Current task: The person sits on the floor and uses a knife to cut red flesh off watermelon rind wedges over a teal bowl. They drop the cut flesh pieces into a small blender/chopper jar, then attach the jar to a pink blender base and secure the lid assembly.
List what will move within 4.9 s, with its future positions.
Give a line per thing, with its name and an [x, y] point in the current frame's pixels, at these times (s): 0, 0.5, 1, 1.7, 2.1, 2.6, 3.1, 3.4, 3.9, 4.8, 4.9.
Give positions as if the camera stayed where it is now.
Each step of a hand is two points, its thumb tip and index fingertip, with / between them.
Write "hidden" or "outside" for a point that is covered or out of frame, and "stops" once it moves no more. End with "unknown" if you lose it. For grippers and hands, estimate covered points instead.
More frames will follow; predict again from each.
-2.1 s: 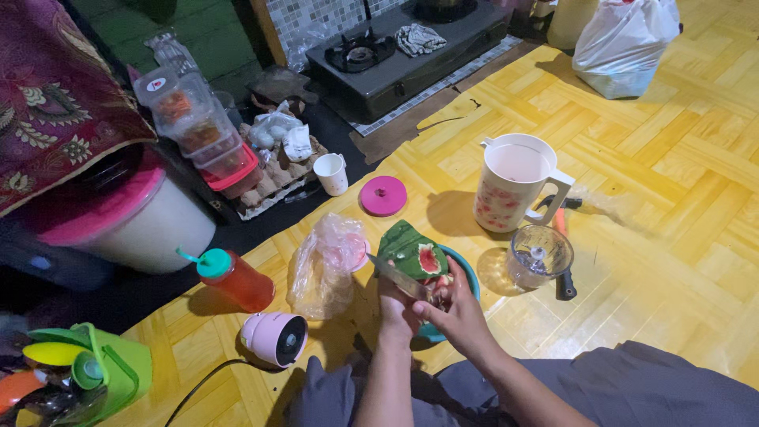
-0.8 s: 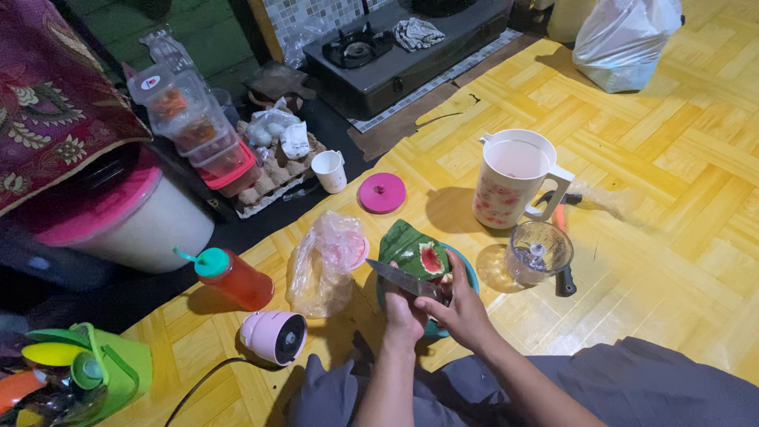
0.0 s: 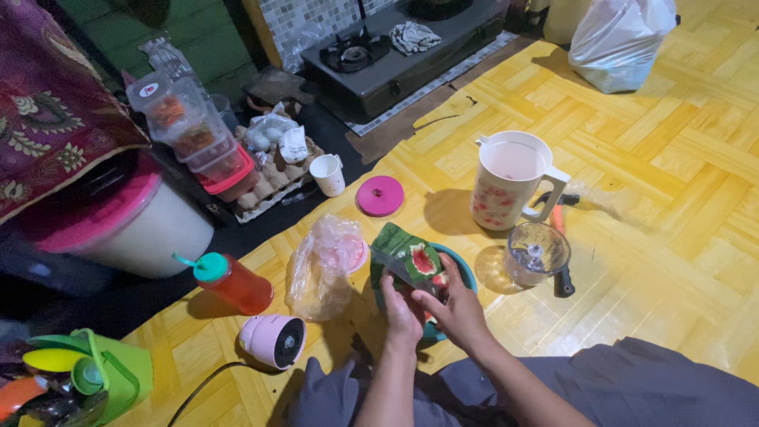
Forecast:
kitchen knife with metal handle: [410, 279] [422, 271] [440, 265] [429, 286] [422, 286] [428, 275] [461, 273] [449, 274] [449, 277] [457, 279] [457, 279]
watermelon wedge: [406, 255] [404, 257] [398, 260] [394, 264] [399, 268] [410, 272] stops
left hand: [384, 272]/[410, 257] [390, 270]/[406, 255] [385, 267]/[411, 257] [374, 269]/[402, 263] [377, 268]/[411, 267] [389, 269]/[421, 268] [380, 265]/[415, 267] [381, 268]/[411, 266] [390, 269]/[416, 268] stops
right hand: [415, 296]/[444, 254] [422, 285]/[442, 246] [446, 271]/[432, 275] [429, 292]/[434, 273] [426, 299]/[442, 274] [435, 290]/[446, 262] [470, 262]/[446, 271] [435, 281]/[428, 280] [433, 290]/[430, 290] [444, 285]/[446, 290] [444, 287]/[443, 290]

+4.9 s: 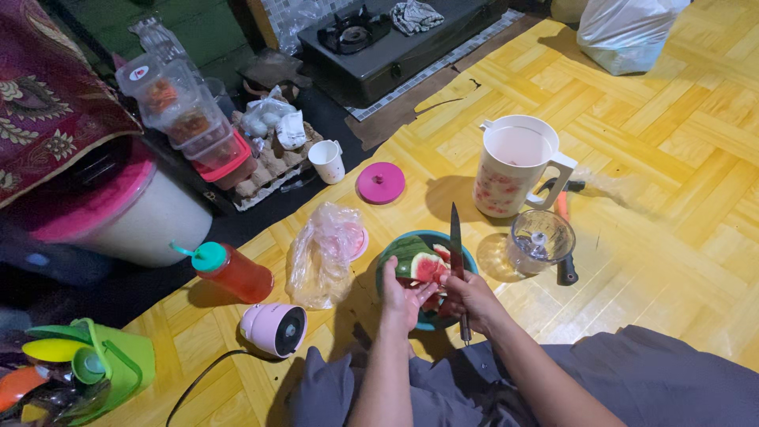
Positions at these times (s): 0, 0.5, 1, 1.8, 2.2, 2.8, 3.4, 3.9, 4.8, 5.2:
kitchen knife with metal handle: [458, 268] [435, 281] [417, 297] [414, 287] [411, 286] [405, 276] [395, 265] [397, 260] [420, 266] [424, 268]
watermelon wedge: [413, 260] [401, 256] [404, 261] [405, 262] [408, 263] [411, 266] [408, 266] [410, 270] [417, 277] [416, 280]
left hand: [391, 258]/[418, 258] [375, 257]/[403, 251] [373, 252]/[410, 251] [376, 249]/[393, 234] [373, 248]/[397, 236] [378, 250]/[402, 242] [371, 254]/[403, 239] [373, 249]/[402, 245] [409, 257]/[416, 247] [409, 264]/[413, 251]
right hand: [445, 276]/[444, 279] [433, 280]/[436, 246] [421, 308]/[433, 249] [424, 298]/[427, 255] [423, 297]/[424, 254] [423, 289]/[428, 256] [424, 290]/[425, 254] [425, 294]/[425, 261] [440, 279]/[427, 263] [443, 279]/[430, 273]

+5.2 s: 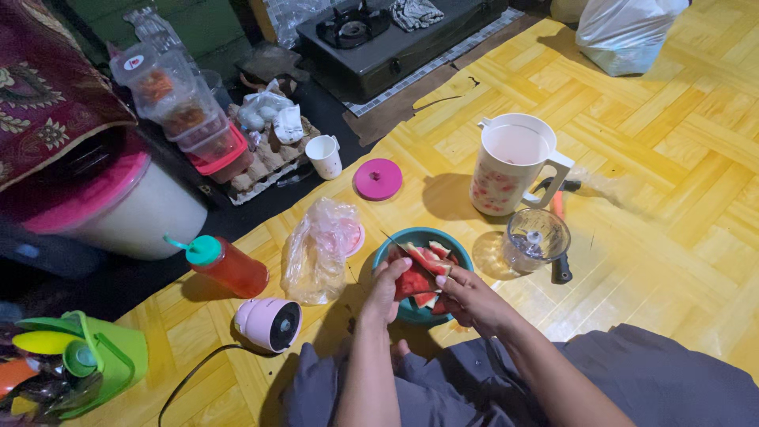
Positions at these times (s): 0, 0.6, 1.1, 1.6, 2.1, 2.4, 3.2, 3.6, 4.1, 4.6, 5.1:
kitchen knife with metal handle: [421, 266] [445, 269] [424, 273] [424, 287] [424, 287] [422, 285] [419, 283] [412, 274] [411, 274] [415, 267] [433, 269]
watermelon wedge: [413, 278] [409, 275] [394, 273] [400, 277] [403, 275] [405, 274] [403, 274] [407, 268] [404, 267] [405, 272] [406, 274]
left hand: [406, 261]/[411, 249] [393, 257]/[407, 245] [365, 254]/[391, 253] [373, 255]/[395, 256] [375, 253]/[398, 246] [377, 252]/[399, 244] [369, 250]/[404, 248] [402, 272]/[402, 239] [395, 267]/[402, 238] [394, 275]/[409, 241] [392, 279]/[409, 244]
right hand: [440, 277]/[427, 271] [456, 263]/[467, 293] [435, 290]/[427, 257] [435, 303]/[424, 262] [435, 299]/[424, 266] [435, 294]/[426, 263] [435, 295]/[423, 262] [435, 290]/[426, 254] [433, 287]/[423, 254] [432, 284]/[423, 251] [435, 274]/[422, 254]

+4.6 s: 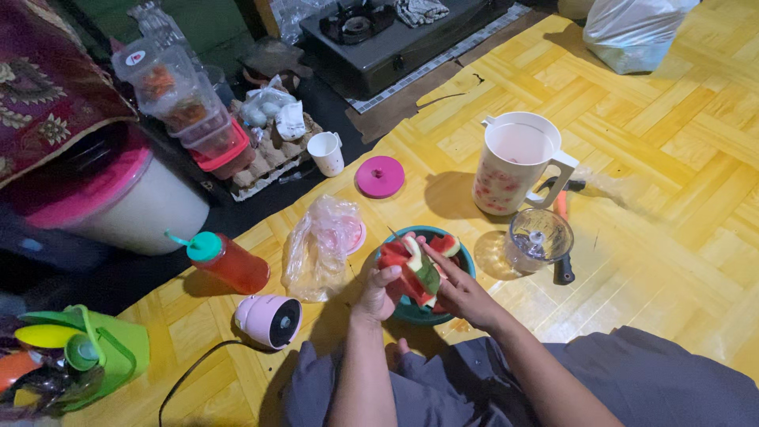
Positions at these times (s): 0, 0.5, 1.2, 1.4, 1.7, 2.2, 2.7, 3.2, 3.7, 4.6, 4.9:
kitchen knife with metal handle: [417, 263] [436, 265] [448, 256] [437, 272] [421, 271] [421, 270] [419, 265] [418, 260] [436, 260] [416, 295] [411, 292]
watermelon wedge: [408, 268] [408, 270] [397, 254] [390, 254] [391, 263] [391, 266] [398, 275] [399, 275] [395, 262] [407, 272] [407, 273]
left hand: [396, 271]/[412, 237] [395, 275]/[412, 240] [371, 254]/[402, 228] [357, 244]/[391, 231] [366, 247]/[393, 245] [370, 247]/[393, 245] [380, 250]/[405, 242] [379, 248]/[403, 247] [364, 245]/[397, 244] [387, 249]/[406, 251] [389, 252]/[413, 255]
right hand: [434, 280]/[426, 247] [438, 271]/[425, 250] [456, 247]/[439, 260] [440, 261]/[418, 273] [427, 277]/[420, 248] [433, 282]/[426, 252] [434, 278]/[427, 255] [431, 275]/[426, 258] [440, 266]/[430, 249] [428, 306]/[417, 267] [421, 303]/[417, 264]

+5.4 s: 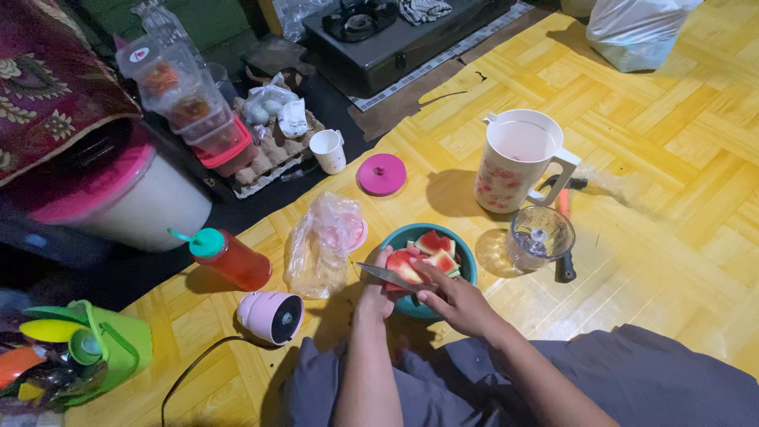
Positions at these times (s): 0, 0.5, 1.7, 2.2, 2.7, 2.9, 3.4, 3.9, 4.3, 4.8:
kitchen knife with metal handle: [402, 282] [405, 272] [438, 269] [438, 261] [429, 264] [430, 262] [436, 258] [468, 247] [530, 242] [530, 245]
watermelon wedge: [403, 269] [402, 269] [395, 257] [401, 248] [402, 248] [405, 248] [409, 252] stops
left hand: [386, 249]/[410, 253] [385, 250]/[409, 250] [375, 250]/[387, 239] [390, 252]/[395, 241] [396, 254]/[390, 230] [400, 252]/[397, 230] [410, 257]/[406, 230] [402, 256]/[402, 238] [403, 257]/[402, 239] [404, 255]/[407, 243]
right hand: [420, 296]/[415, 261] [420, 289]/[415, 261] [444, 272]/[439, 253] [444, 261]/[432, 245] [436, 268]/[428, 251] [438, 266]/[431, 251] [442, 262]/[433, 255] [475, 243]/[468, 244] [531, 233]/[535, 227] [528, 239]/[545, 220]

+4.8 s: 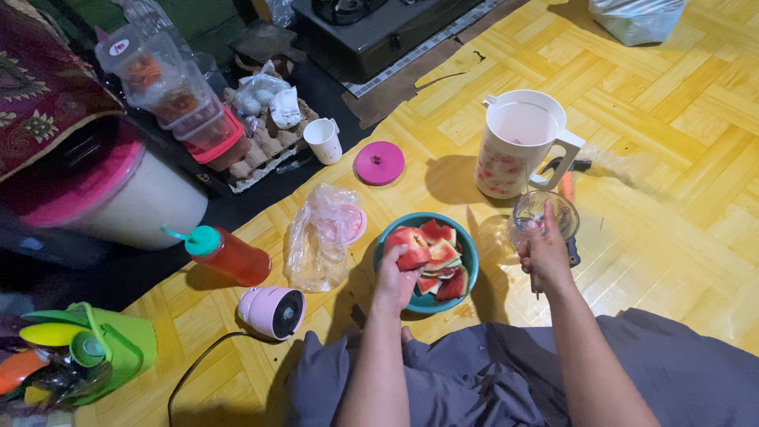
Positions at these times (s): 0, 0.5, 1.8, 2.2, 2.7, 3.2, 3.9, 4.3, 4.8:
kitchen knife with metal handle: [531, 231] [459, 246] [432, 237] [478, 249] [532, 226] [534, 222] [402, 262] [407, 254] [423, 245]
watermelon wedge: [407, 248] [410, 250] [420, 259] [424, 258] [419, 256] [409, 250] [400, 247] [405, 248] [408, 250]
left hand: [402, 246]/[406, 233] [392, 237]/[408, 232] [407, 239]/[424, 233] [411, 241]/[433, 237] [403, 239]/[420, 231] [389, 234]/[408, 227] [377, 234]/[395, 225] [392, 235]/[405, 226] [385, 236]/[408, 227]
right hand: [530, 225]/[547, 205] [460, 246]/[453, 228] [441, 254]/[438, 238] [479, 231]/[472, 223] [533, 224]/[533, 208] [525, 222]/[534, 218] [418, 282]/[417, 246] [420, 273]/[424, 245] [433, 258]/[419, 245]

